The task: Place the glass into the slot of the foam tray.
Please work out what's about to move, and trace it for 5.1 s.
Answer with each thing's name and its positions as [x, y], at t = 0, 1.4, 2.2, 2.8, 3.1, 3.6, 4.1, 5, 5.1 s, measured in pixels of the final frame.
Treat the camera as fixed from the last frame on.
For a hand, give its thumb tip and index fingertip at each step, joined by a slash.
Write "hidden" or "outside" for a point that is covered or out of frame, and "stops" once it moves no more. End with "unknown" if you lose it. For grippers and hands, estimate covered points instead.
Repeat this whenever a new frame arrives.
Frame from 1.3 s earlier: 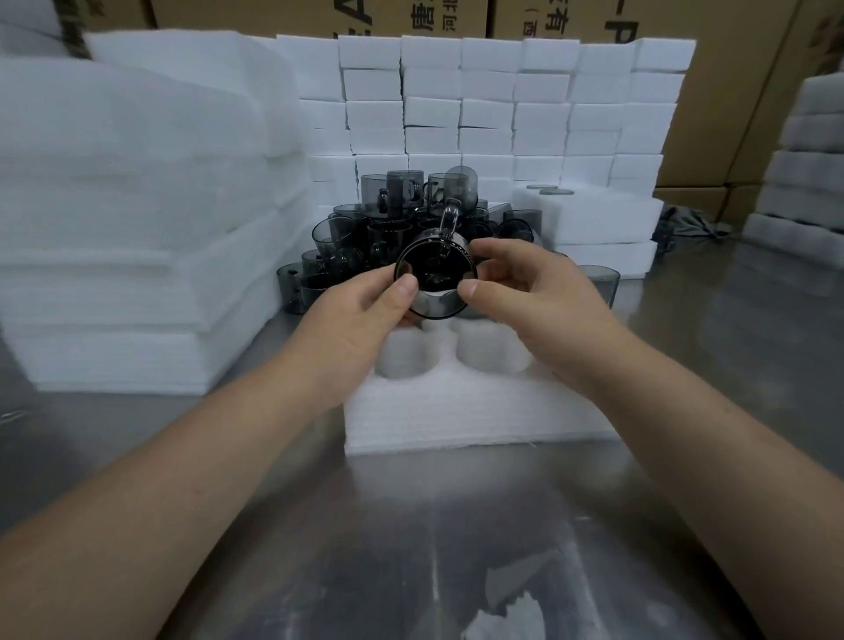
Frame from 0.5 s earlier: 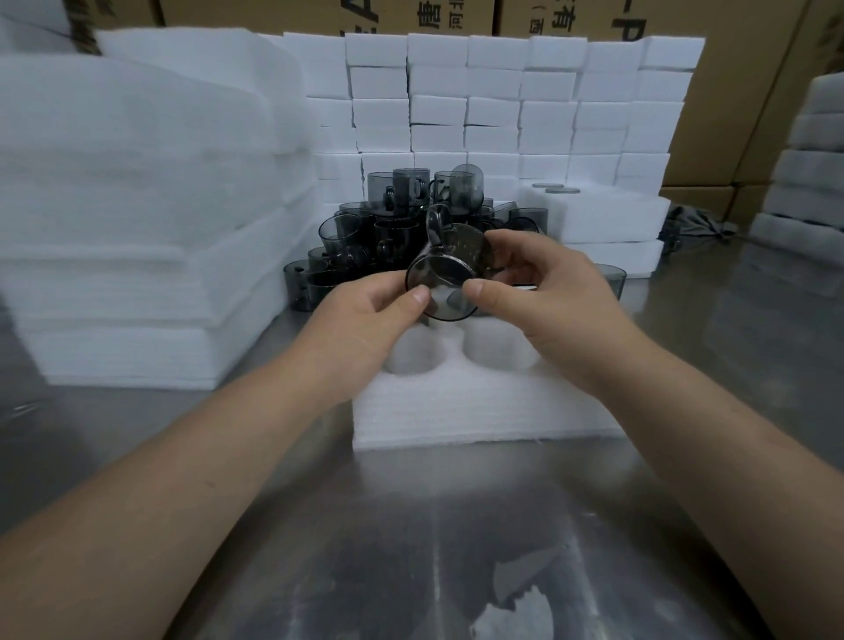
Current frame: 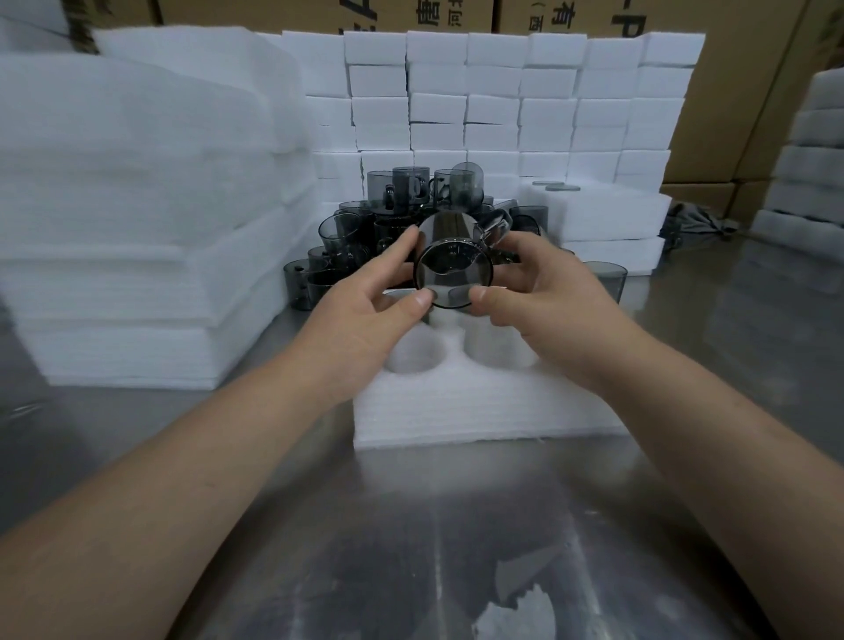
smoky glass mug: [454, 259] [456, 255] [557, 235] [560, 254] [549, 277] [548, 278] [547, 283] [537, 295] [538, 295]
left hand: [435, 289]/[434, 218] [437, 306]/[446, 200] [437, 315]/[463, 265] [442, 318]/[466, 297] stops
right hand: [465, 289]/[466, 236] [476, 305]/[467, 224] [540, 219]/[577, 174] [550, 252]/[558, 254] [539, 274]/[555, 280] [534, 270]/[554, 263] [550, 259]/[553, 252] [524, 283]/[506, 263] [519, 290]/[505, 271]

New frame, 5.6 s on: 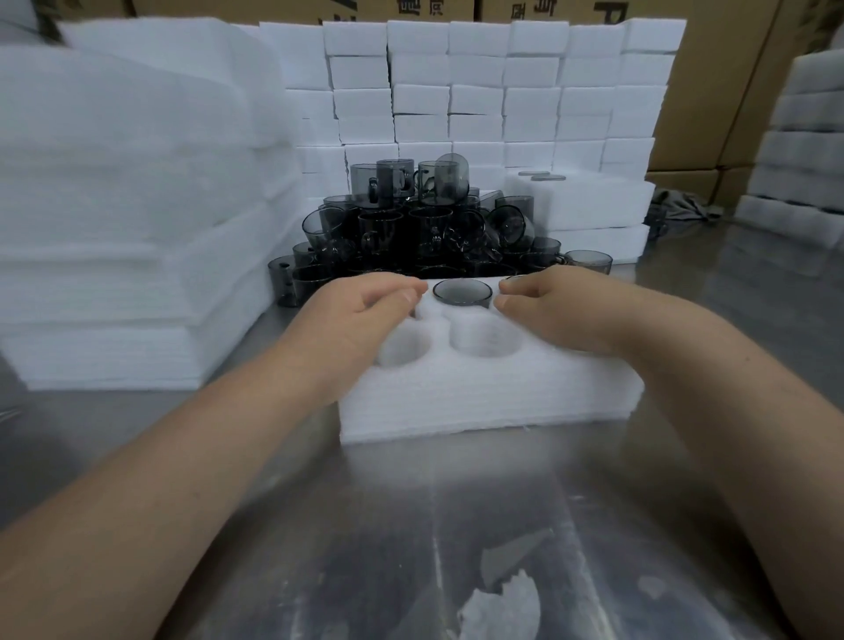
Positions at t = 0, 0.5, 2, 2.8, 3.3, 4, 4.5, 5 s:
smoky glass mug: hidden hidden [450, 200] [438, 256] [436, 252] [453, 246] [491, 250] [534, 232]
left hand: [410, 283]/[437, 285] [355, 278]/[378, 282] [356, 280]/[379, 283] [407, 275]/[410, 228] [406, 286]/[408, 227] [426, 300]/[428, 226] [442, 320]/[453, 236] [427, 311]/[447, 253]
right hand: [489, 292]/[487, 287] [505, 264]/[499, 253] [459, 195]/[467, 206] [462, 232]/[448, 213] [462, 228]/[471, 210] [449, 249]/[433, 220] [459, 239]/[459, 222] [533, 190]/[482, 229]

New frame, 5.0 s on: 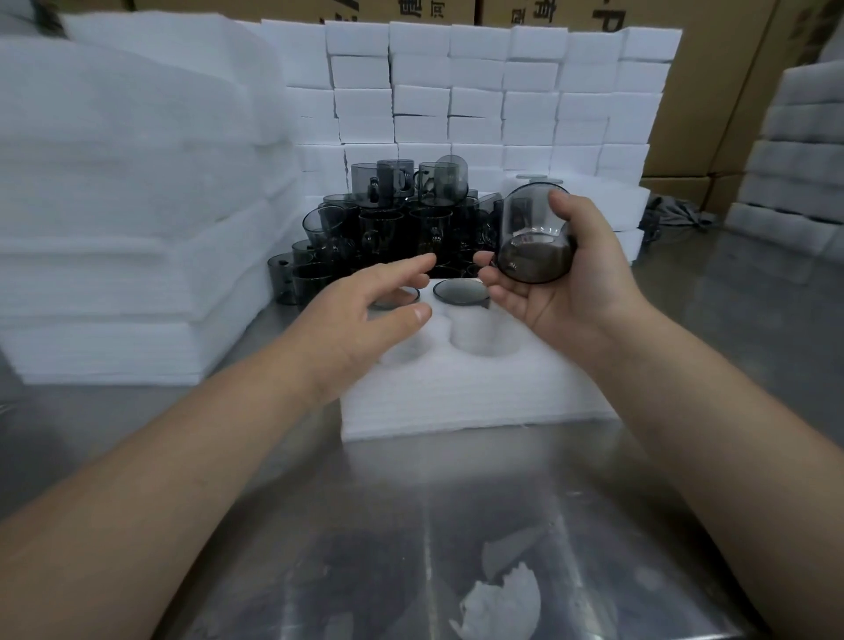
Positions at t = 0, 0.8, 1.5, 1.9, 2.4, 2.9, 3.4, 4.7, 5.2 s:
smoky glass mug: [535, 234] [474, 257] [420, 252] [410, 252] [377, 250] [402, 312] [407, 314] [395, 339] [395, 339]
left hand: [431, 310]/[451, 253] [435, 310]/[449, 251] [420, 273]/[439, 262] [405, 262]/[414, 220] [409, 259]/[366, 207] [441, 320]/[386, 314] [444, 336]/[430, 304] [364, 311]/[372, 330] [357, 304]/[372, 321]
right hand: [535, 193]/[484, 230] [435, 286]/[464, 205] [445, 296]/[439, 219] [446, 294]/[440, 226] [430, 293]/[427, 225] [427, 294]/[416, 250] [429, 296]/[414, 256] [429, 288]/[414, 256] [452, 203]/[432, 194]

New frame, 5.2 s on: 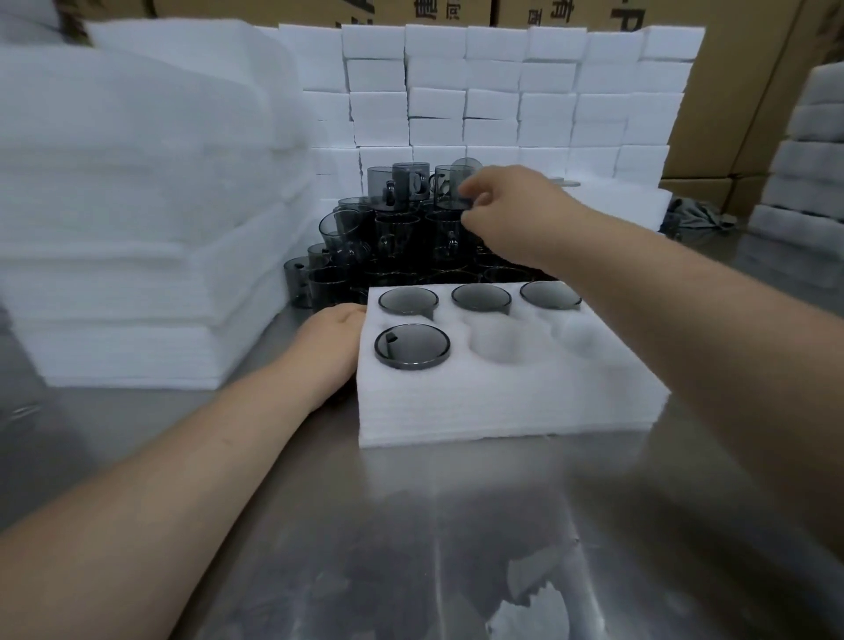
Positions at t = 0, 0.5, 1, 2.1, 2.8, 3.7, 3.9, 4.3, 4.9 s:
smoky glass mug: hidden hidden hidden [468, 254] [454, 242] [459, 262] [461, 272] [461, 274] [459, 266]
left hand: [373, 309]/[389, 327] [371, 310]/[390, 321] [371, 308]/[384, 326] [399, 253]/[415, 224] [456, 263]/[455, 271] [416, 249]/[453, 294] [414, 249]/[443, 311] [414, 251]/[436, 314] [419, 251]/[461, 296]
right hand: [471, 207]/[451, 198] [494, 269]/[495, 272] [444, 240]/[436, 205] [489, 256]/[497, 260] [468, 288]/[481, 190] [475, 266]/[472, 231] [481, 262]/[469, 242] [482, 261]/[472, 274] [473, 274]/[473, 215]

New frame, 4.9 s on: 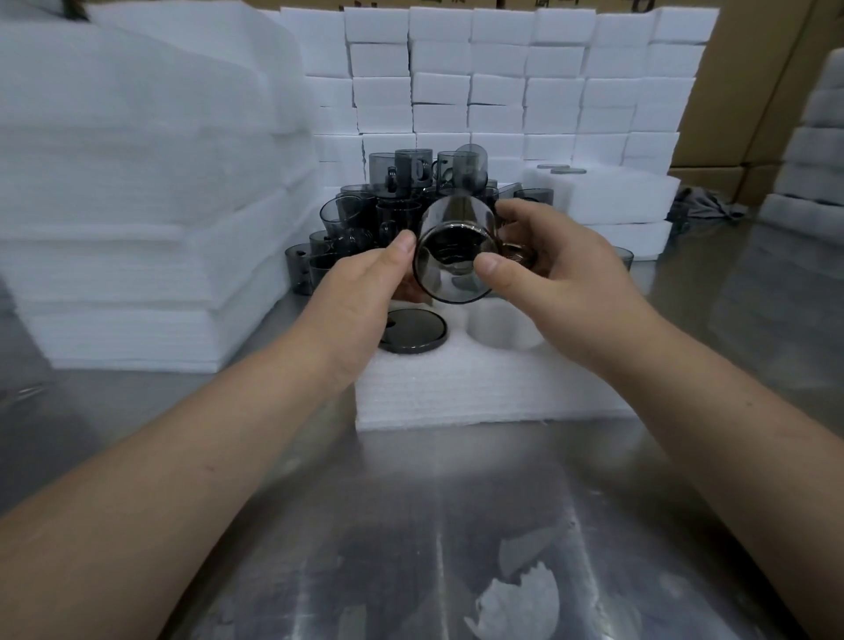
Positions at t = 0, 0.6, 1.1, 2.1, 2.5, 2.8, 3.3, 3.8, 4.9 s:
smoky glass mug: [456, 249] [452, 240] [447, 233] [498, 276] [507, 278] [504, 292] [495, 308] [485, 320] hidden
left hand: [416, 233]/[459, 280] [455, 270]/[448, 260] [477, 289]/[445, 200] [462, 274]/[471, 210] [444, 285]/[452, 232] [441, 311]/[462, 279] [441, 312]/[463, 265] [440, 317]/[485, 299] [442, 324]/[437, 328]
right hand: [470, 256]/[472, 198] [457, 289]/[467, 193] [470, 274]/[474, 183] [478, 232]/[489, 189] [484, 225]/[498, 206] [471, 226]/[483, 221] [480, 223]/[498, 266] [457, 257]/[491, 275] [435, 317]/[433, 279]

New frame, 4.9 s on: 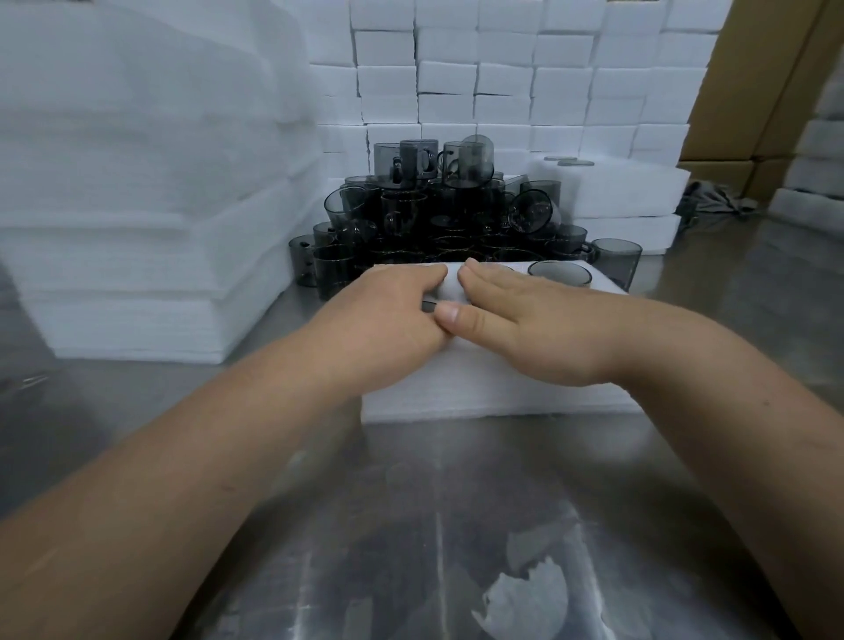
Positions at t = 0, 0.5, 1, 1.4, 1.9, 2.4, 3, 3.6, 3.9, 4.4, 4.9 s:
smoky glass mug: hidden hidden hidden hidden hidden hidden [445, 197] [485, 220] [473, 229] [447, 217] [450, 200]
left hand: [449, 316]/[443, 320] [389, 241]/[410, 240] [382, 281]/[398, 257] [381, 280]/[398, 258] [381, 282]/[400, 261] [382, 281]/[400, 263] [382, 278]/[399, 258] [447, 236]/[441, 202] [485, 283]/[488, 230] [474, 274]/[430, 201] [457, 268]/[420, 153]
right hand: [444, 307]/[440, 271] [437, 364]/[443, 269] [458, 251]/[453, 285] [491, 214]/[467, 209] [459, 248]/[448, 250] [438, 254]/[465, 269] [461, 163]/[466, 182] [529, 183]/[509, 203] [518, 196]/[493, 204] [535, 175]/[505, 193] [449, 251]/[476, 149]

